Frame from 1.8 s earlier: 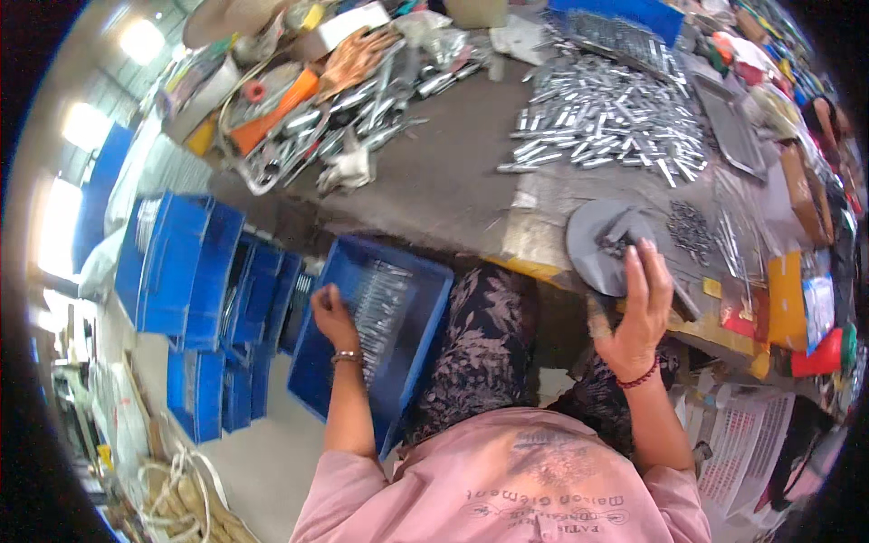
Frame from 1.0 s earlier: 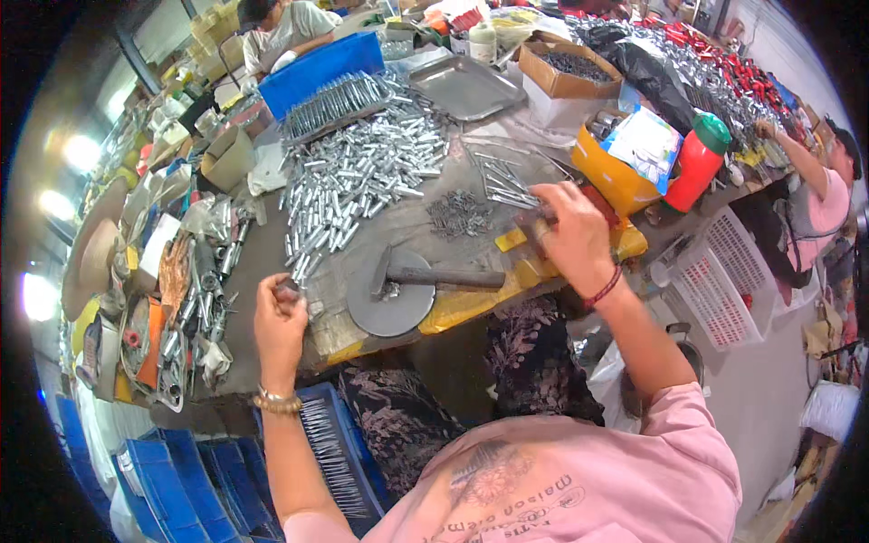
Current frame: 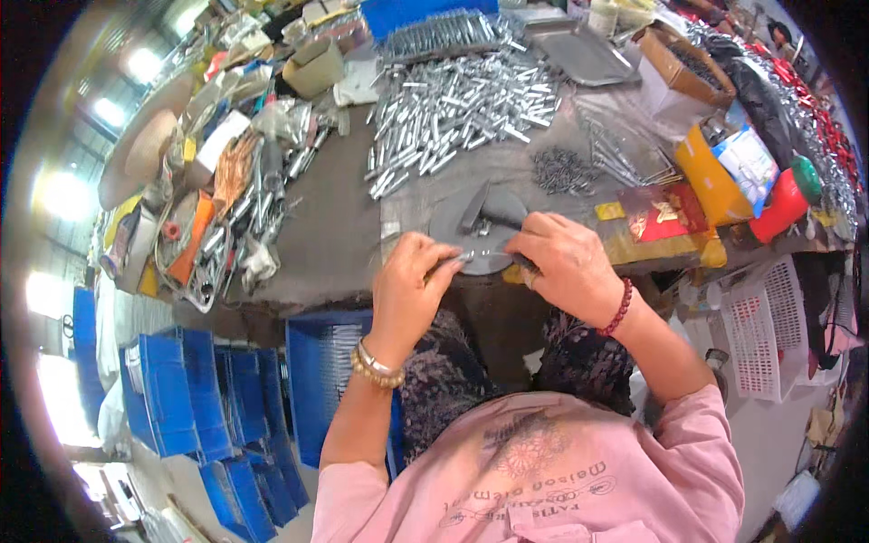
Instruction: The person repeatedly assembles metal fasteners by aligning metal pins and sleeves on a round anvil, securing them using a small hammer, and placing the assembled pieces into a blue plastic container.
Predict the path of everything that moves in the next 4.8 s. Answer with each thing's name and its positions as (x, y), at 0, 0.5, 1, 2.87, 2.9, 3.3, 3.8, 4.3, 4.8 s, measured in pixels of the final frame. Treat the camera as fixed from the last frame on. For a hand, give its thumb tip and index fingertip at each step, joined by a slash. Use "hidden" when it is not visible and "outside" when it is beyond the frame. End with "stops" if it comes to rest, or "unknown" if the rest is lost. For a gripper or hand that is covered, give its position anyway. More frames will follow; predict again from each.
small dark hammer: (508, 219) (508, 219) (508, 219) (508, 219) (508, 219) (508, 219) (516, 225) (525, 231) (516, 232)
right hand: (526, 265)/(519, 253) (521, 265)/(505, 256) (541, 237)/(526, 225) (480, 260)/(458, 243) (477, 262)/(457, 246) (469, 264)/(455, 247) (477, 262)/(450, 243) (549, 249)/(521, 213) (537, 247)/(509, 219)

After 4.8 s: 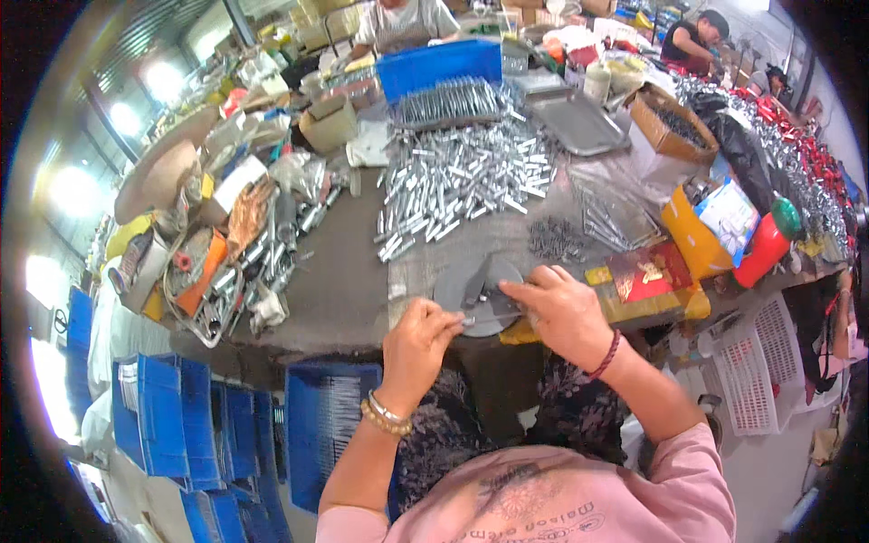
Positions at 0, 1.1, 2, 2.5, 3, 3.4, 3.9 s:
thin metal rod: (498, 318) (483, 359) hidden hidden hidden hidden hidden
silver metal sleeve: hidden hidden hidden hidden hidden (401, 251) (431, 305)
left hand: (458, 329)/(457, 319) (465, 342)/(442, 311) (344, 437)/(330, 437) (335, 437)/(325, 440) (364, 273)/(360, 266) (405, 257)/(397, 253) (428, 314)/(425, 307)
right hand: (532, 306)/(507, 281) (498, 389)/(486, 362) (542, 312)/(531, 288) (534, 322)/(518, 303) (508, 332)/(493, 311) (493, 343)/(484, 323) (657, 246)/(648, 232)

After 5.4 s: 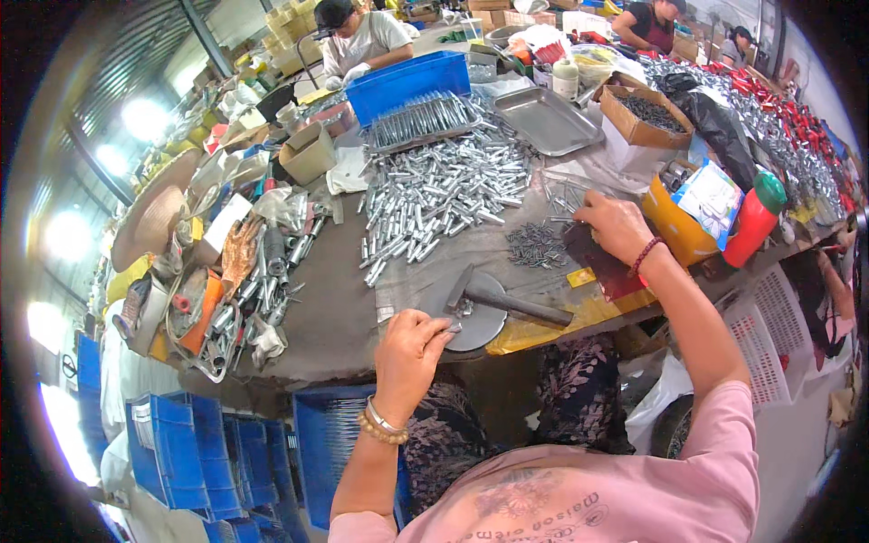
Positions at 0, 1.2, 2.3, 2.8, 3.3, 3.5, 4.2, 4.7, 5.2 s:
thin metal rod: hidden (500, 304) (475, 332) (488, 325) (488, 334) (489, 324) hidden hidden hidden
left hand: (450, 337)/(445, 327) (449, 341)/(447, 331) (443, 344)/(445, 332) (444, 342)/(444, 331) (449, 349)/(449, 339) (447, 340)/(447, 330) (441, 334)/(438, 330) (437, 329)/(435, 322) (432, 330)/(430, 324)
right hand: (595, 225)/(584, 220) (500, 329)/(490, 312) (500, 334)/(489, 329) (566, 273)/(556, 260) (548, 272)/(547, 259) (516, 294)/(506, 285) (472, 323)/(463, 320) (456, 330)/(455, 326) (445, 333)/(454, 323)

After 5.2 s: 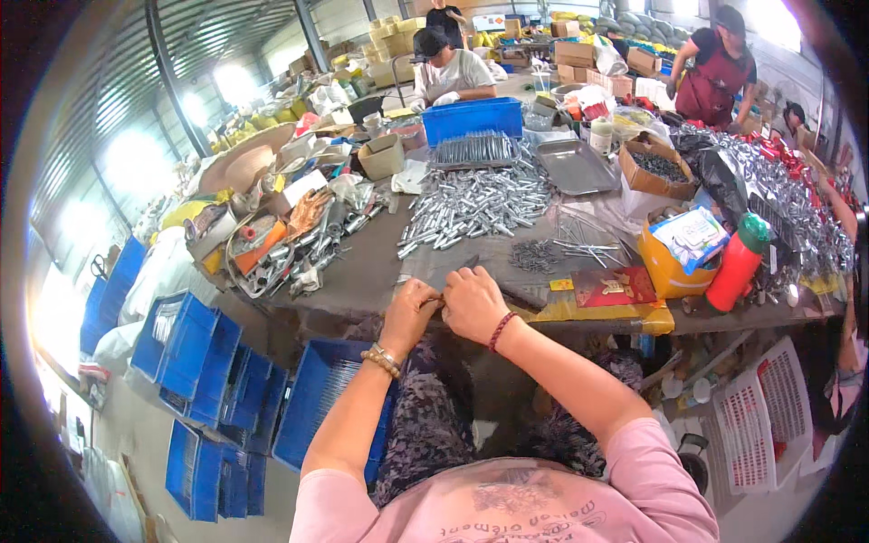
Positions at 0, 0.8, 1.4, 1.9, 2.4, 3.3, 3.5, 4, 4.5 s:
small dark hammer: (505, 289) (498, 283) (491, 283) stops
silver metal sleeve: hidden (456, 304) (454, 306) (450, 313) (456, 305) (342, 411) hidden hidden hidden
thin metal rod: hidden (481, 305) (477, 309) (477, 317) (465, 332) (364, 421) hidden hidden hidden
left hand: (438, 303)/(438, 298) (449, 306)/(448, 301) (446, 307)/(448, 300) (444, 315)/(446, 306) (435, 320)/(428, 294) (348, 405)/(337, 402) (339, 435)/(328, 433) (326, 417)/(319, 421) (397, 261)/(395, 254)
right hand: (446, 306)/(455, 301) (513, 300)/(496, 271) (512, 301)/(483, 263) (497, 327)/(493, 313) (473, 357)/(469, 345) (499, 294)/(504, 261) (495, 294)/(504, 261) (498, 303)/(496, 272) (494, 314)/(489, 276)

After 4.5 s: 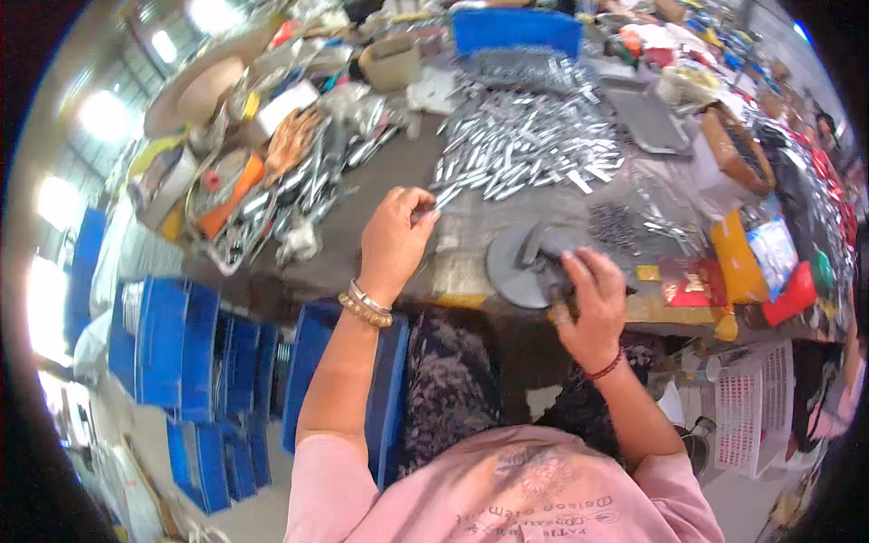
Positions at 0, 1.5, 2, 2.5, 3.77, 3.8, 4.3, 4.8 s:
silver metal sleeve: (426, 209) (475, 263) (493, 285) (499, 289) (510, 287) (510, 287) (506, 289) hidden
left hand: (429, 217)/(424, 207) (473, 257)/(474, 242) (489, 291)/(492, 281) (498, 294)/(497, 284) (503, 293)/(504, 281) (502, 293)/(504, 280) (502, 294)/(502, 284) (488, 294)/(489, 286)
right hand: (560, 299)/(566, 255) (679, 285)/(687, 266) (671, 243)/(670, 232) (574, 293)/(565, 278) (548, 298)/(542, 292) (546, 298)/(540, 292) (622, 249)/(617, 237) (594, 249)/(595, 241)

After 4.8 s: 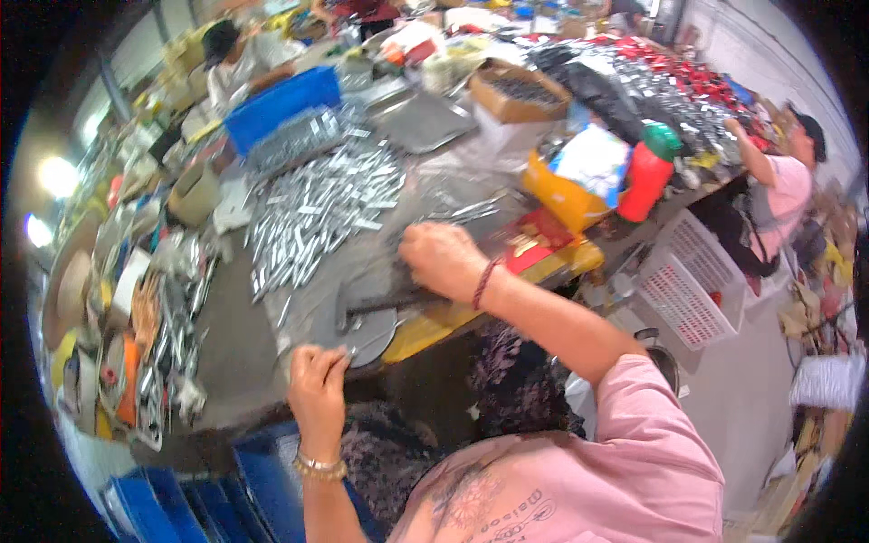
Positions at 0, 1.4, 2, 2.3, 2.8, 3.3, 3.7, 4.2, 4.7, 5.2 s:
silver metal sleeve: hidden hidden hidden hidden hidden (356, 342) (356, 345) (353, 343) (365, 338) (375, 343)
thin metal rod: (372, 345) hidden hidden hidden hidden (382, 328) (384, 331) (379, 332) (390, 323) (405, 343)
left hand: (343, 362)/(340, 355) (334, 361)/(331, 356) (329, 358)/(328, 351) (333, 357)/(327, 348) (330, 363)/(327, 354) (350, 350)/(347, 342) (352, 353)/(349, 344) (349, 353)/(344, 345) (361, 346)/(354, 341) (367, 347)/(359, 339)
right hand: (421, 266)/(419, 259) (345, 351)/(319, 324) (339, 358)/(332, 342) (331, 358)/(324, 346) (345, 360)/(332, 346) (404, 309)/(381, 289) (423, 320)/(391, 298) (422, 323)/(373, 304) (425, 312)/(383, 295) (433, 339)/(422, 330)

